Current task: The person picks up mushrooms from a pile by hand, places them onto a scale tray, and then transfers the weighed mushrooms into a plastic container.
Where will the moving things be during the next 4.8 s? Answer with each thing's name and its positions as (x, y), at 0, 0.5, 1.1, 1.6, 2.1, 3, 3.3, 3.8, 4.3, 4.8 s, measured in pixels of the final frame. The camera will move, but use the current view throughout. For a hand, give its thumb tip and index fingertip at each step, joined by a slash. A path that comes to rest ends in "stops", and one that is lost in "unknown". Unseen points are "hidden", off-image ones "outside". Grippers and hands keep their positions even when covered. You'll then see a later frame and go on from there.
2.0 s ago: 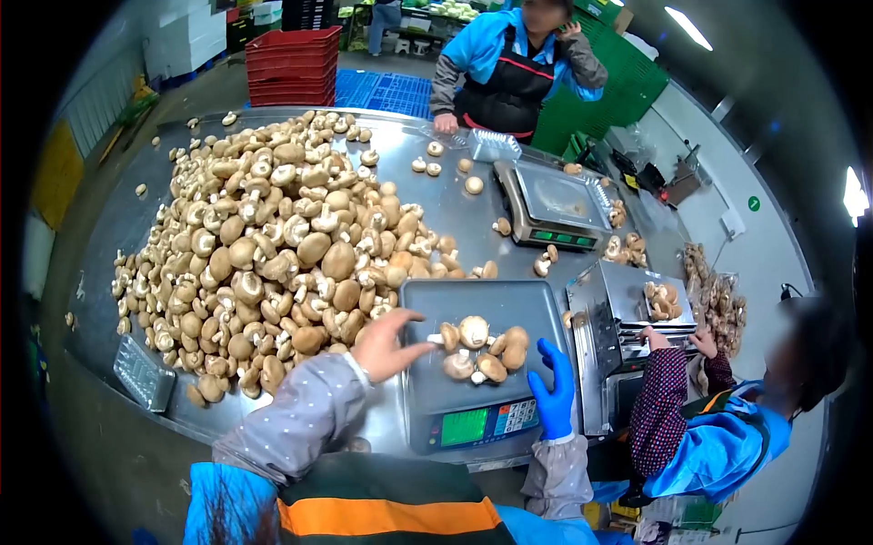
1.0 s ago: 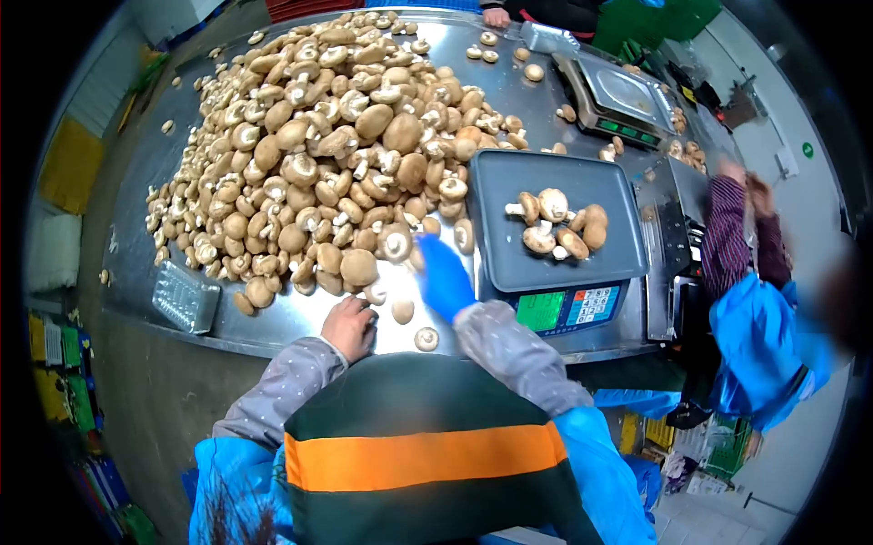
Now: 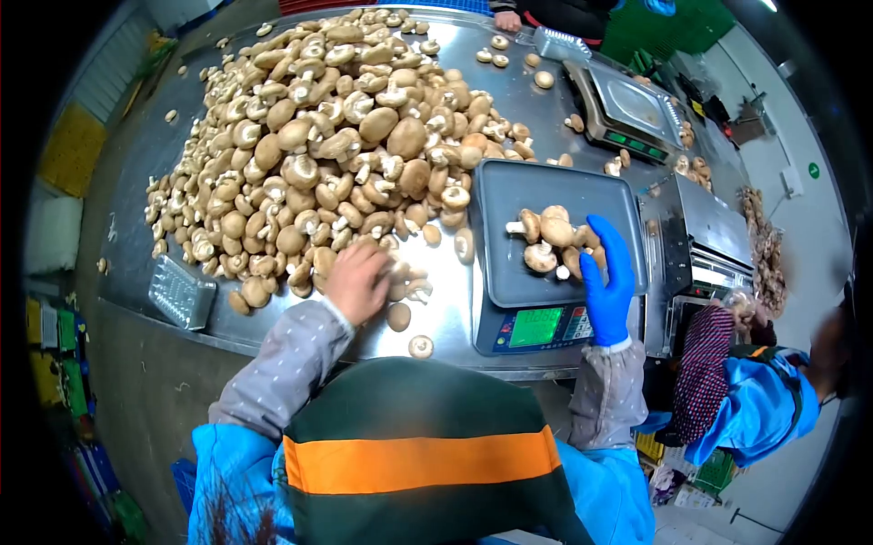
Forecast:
clear plastic tray of mushrooms: (555, 244) (555, 244) (555, 244) (555, 244) (555, 244) (554, 243) (554, 242) (559, 245) (567, 250) (576, 251)
large brown mushroom: hidden (464, 316) (471, 371) (607, 287) (592, 244) hidden hidden (586, 250) (588, 249) (601, 247)
left hand: (386, 280)/(390, 255) (470, 311)/(475, 294) (484, 346)/(496, 347) (522, 292)/(532, 289) (541, 221)/(528, 196) (523, 237)/(533, 214) (530, 229)/(534, 204) (528, 250)/(537, 221) (564, 237)/(507, 214) (565, 234)/(519, 200)
right hand: (580, 255)/(596, 224) (460, 331)/(476, 284) (473, 346)/(477, 319) (580, 290)/(620, 250) (632, 242)/(640, 219) (568, 247)/(577, 217) (571, 246)/(581, 219) (574, 252)/(585, 221) (605, 245)/(613, 233) (627, 237)/(619, 227)

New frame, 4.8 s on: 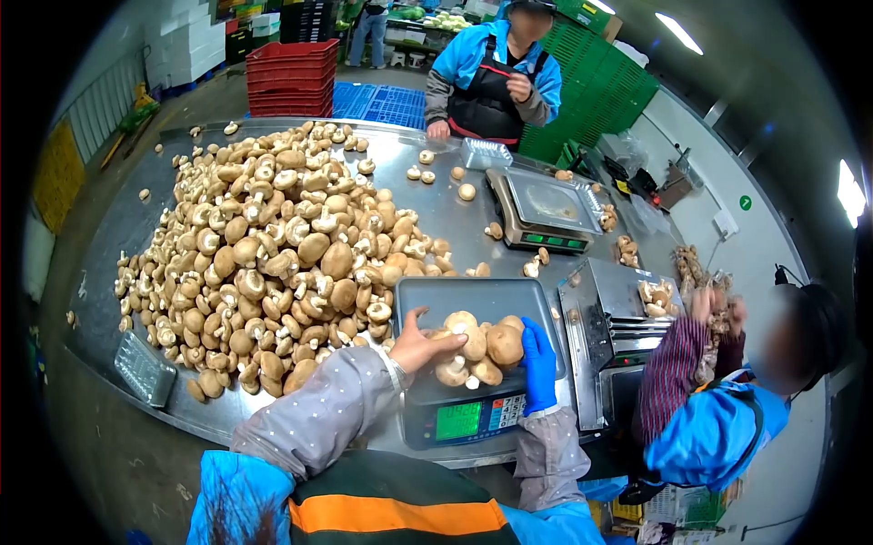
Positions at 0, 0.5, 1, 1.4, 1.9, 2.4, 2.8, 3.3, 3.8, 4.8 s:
clear plastic tray of mushrooms: (480, 350) (490, 342) (562, 292) (611, 282) (619, 286) (613, 279) hidden hidden hidden hidden
clear plastic tray of mushrooms: hidden hidden hidden hidden hidden (143, 368) (143, 368) (136, 369) (210, 389) (314, 392)
pale round mushroom: (469, 341) (482, 333) (550, 285) (606, 274) (616, 278) hidden hidden hidden hidden hidden
large brown mushroom: (505, 343) (516, 331) (573, 288) (618, 279) (628, 280) hidden hidden hidden hidden hidden
left hand: (462, 338)/(428, 312) (457, 326)/(456, 313) (535, 275)/(533, 273) (597, 266)/(593, 268) (607, 274)/(573, 267) (338, 412)/(339, 403) (181, 440)/(188, 434) (152, 442)/(158, 438) (190, 392)/(201, 379) (307, 408)/(295, 369)
right hand: (526, 331)/(522, 323) (549, 325)/(536, 311) (557, 434)/(552, 432) (547, 427)/(544, 437) (550, 427)/(547, 438) (570, 423)/(559, 425) (166, 412)/(141, 386) (154, 384)/(152, 384) (219, 394)/(222, 378) (346, 395)/(341, 387)

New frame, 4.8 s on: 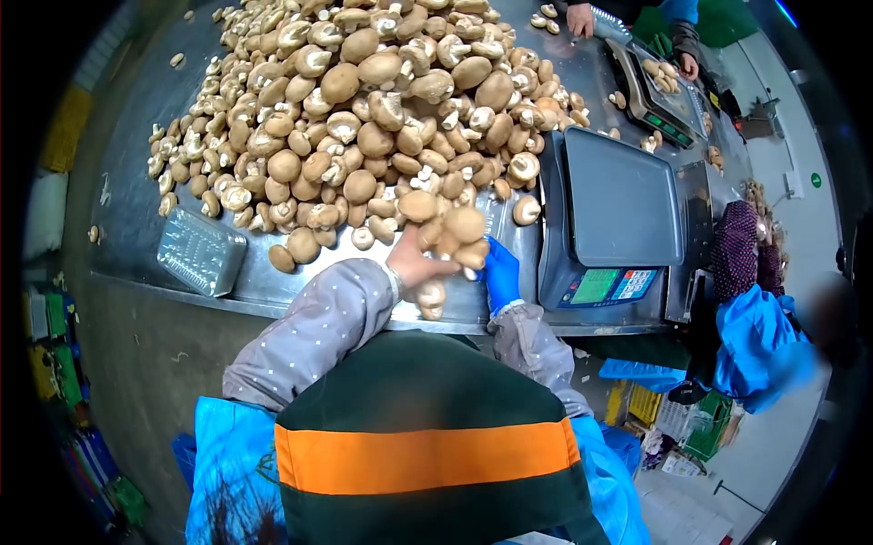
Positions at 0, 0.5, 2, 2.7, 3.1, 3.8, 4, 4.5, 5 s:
clear plastic tray of mushrooms: (450, 245) (487, 250) (635, 214) (629, 214) (629, 214) (632, 219) (635, 221) (635, 221) (644, 223)
small brown mushroom: hidden hidden hidden (529, 131) (617, 165) (650, 232) stops
large brown mushroom: (494, 91) (494, 91) (494, 91) (494, 91) (494, 91) (494, 91) (494, 91) (634, 162) (691, 212)
left hand: (462, 267)/(432, 218) (432, 273)/(418, 254) (635, 240)/(642, 171) (557, 168)/(551, 142) (618, 168)/(606, 157) (633, 236)/(637, 180) (560, 143)/(546, 107) (639, 179)/(664, 160) (645, 240)/(657, 185)
right hand: (486, 248)/(477, 238) (501, 278)/(496, 268) (647, 213)/(645, 179) (689, 257)/(699, 235) (693, 257)/(702, 237) (655, 205)/(654, 188) (681, 215)/(678, 201) (686, 223)/(699, 188) (686, 217)/(697, 192)

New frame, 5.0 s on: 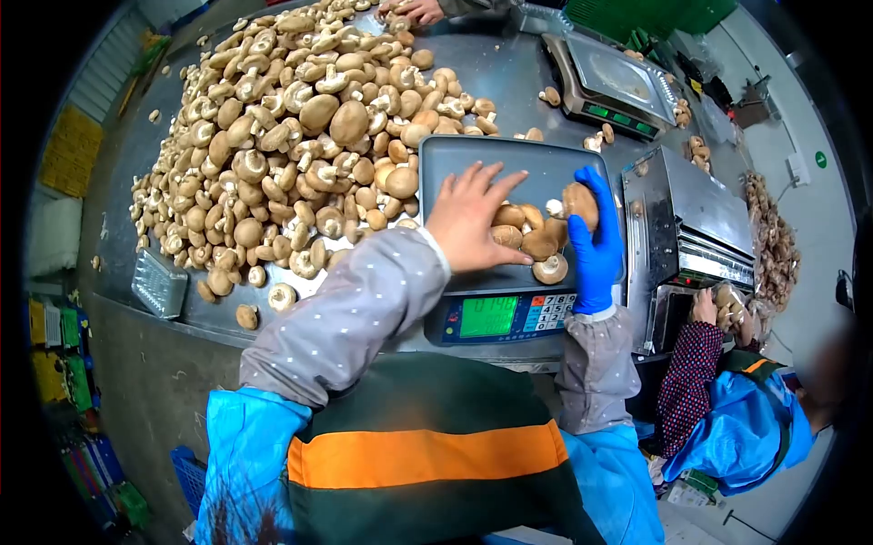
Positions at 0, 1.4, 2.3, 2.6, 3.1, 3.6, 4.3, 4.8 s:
clear plastic tray of mushrooms: (518, 234) (587, 185) (711, 191) hidden hidden hidden hidden hidden
clear plastic tray of mushrooms: (160, 285) (160, 285) (160, 285) (160, 285) (160, 285) (148, 287) (173, 316) (381, 302)
large brown mushroom: (580, 207) (607, 204) (729, 204) hidden hidden hidden hidden hidden
left hand: (518, 257)/(521, 179) (590, 193)/(549, 126) (683, 192)/(665, 153) (407, 223)/(407, 210) (214, 367)/(216, 359) (187, 359)/(184, 353) (170, 332)/(175, 321) (234, 333)/(203, 300)
right hand: (568, 215)/(589, 177) (629, 206)/(641, 176) (706, 182)/(717, 170) (449, 204)/(444, 170) (168, 307)/(151, 301) (160, 301)/(159, 300) (196, 364)/(175, 352) (406, 312)/(406, 277)

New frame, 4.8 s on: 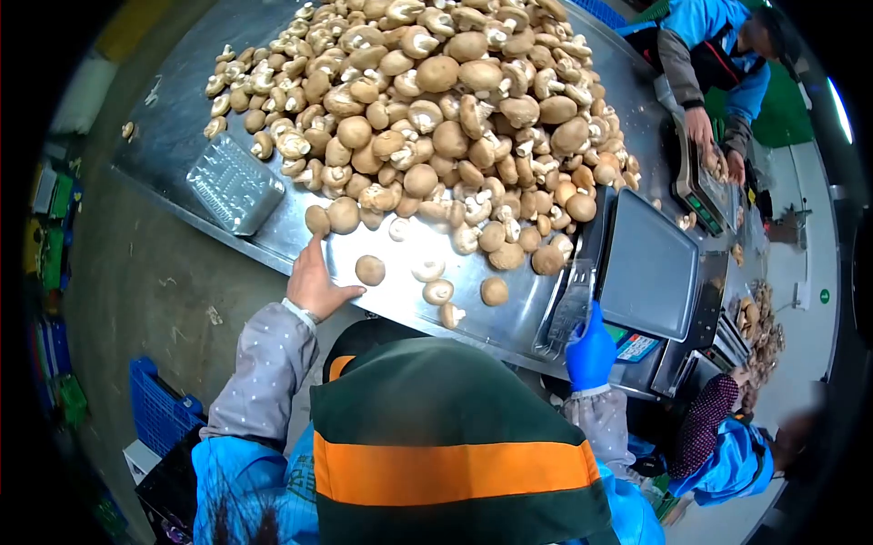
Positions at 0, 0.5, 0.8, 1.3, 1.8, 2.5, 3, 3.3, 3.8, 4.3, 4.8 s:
clear plastic tray of mushrooms: (567, 311) (495, 287) (498, 259) (581, 252) (655, 268) (665, 275) (672, 278) (652, 275) (638, 267) (641, 273) (641, 273)
small brown mushroom: hidden hidden hidden hidden hidden hidden hidden hidden hidden (507, 303) (585, 311)
left hand: (361, 287)/(324, 233) (469, 274)/(435, 212) (502, 289)/(480, 221) (587, 268)/(621, 179) (652, 280)/(652, 233) (653, 239)/(671, 242) (667, 223)/(670, 198) (655, 230)/(655, 216) (655, 261)/(668, 236) (553, 132)/(581, 107) (523, 263)/(555, 241)
right hand: (576, 324)/(588, 296) (524, 267)/(526, 249) (513, 259)/(504, 253) (599, 264)/(580, 260) (656, 249)/(650, 233) (654, 313)/(666, 283) (651, 316)/(663, 296) (651, 292)/(669, 267) (657, 266)/(673, 249) (701, 305)/(706, 291) (539, 315)/(537, 288)

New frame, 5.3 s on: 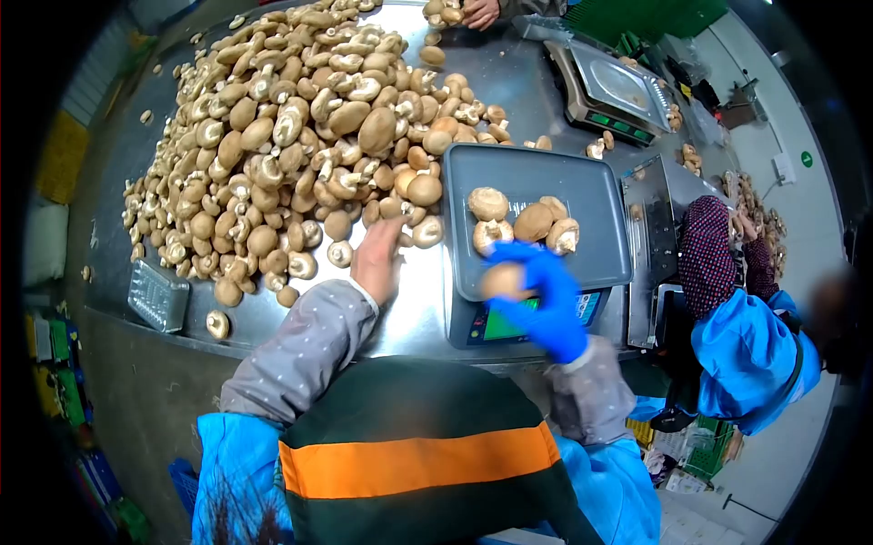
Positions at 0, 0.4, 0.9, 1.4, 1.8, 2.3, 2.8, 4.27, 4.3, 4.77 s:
clear plastic tray of mushrooms: (522, 225) (522, 225) (522, 225) (522, 225) (522, 225) (522, 225) (522, 225) (571, 244) (566, 245) (492, 247)
small brown mushroom: (505, 282) (526, 201) (530, 203) (530, 203) (530, 203) (530, 203) (530, 203) (582, 217) (574, 217) (480, 222)
small tan mushroom: hidden hidden (515, 247) (513, 247) (512, 248) (525, 217) (523, 219) (575, 238) (568, 237) (475, 246)
left hand: (397, 254)/(409, 223) (514, 253)/(545, 222) (506, 254)/(509, 196) (503, 300)/(516, 275) (517, 271)/(530, 257) (508, 222)/(512, 188) (508, 198)/(450, 177) (570, 236)/(531, 201) (561, 236)/(521, 200) (479, 243)/(425, 208)
right hand: (495, 300)/(509, 271) (529, 198)/(519, 185) (593, 192)/(586, 174) (595, 250)/(599, 231) (603, 251)/(602, 235) (604, 237)/(603, 220) (619, 229)/(609, 226) (634, 252)/(621, 241) (627, 253)/(615, 243) (562, 251)/(554, 235)

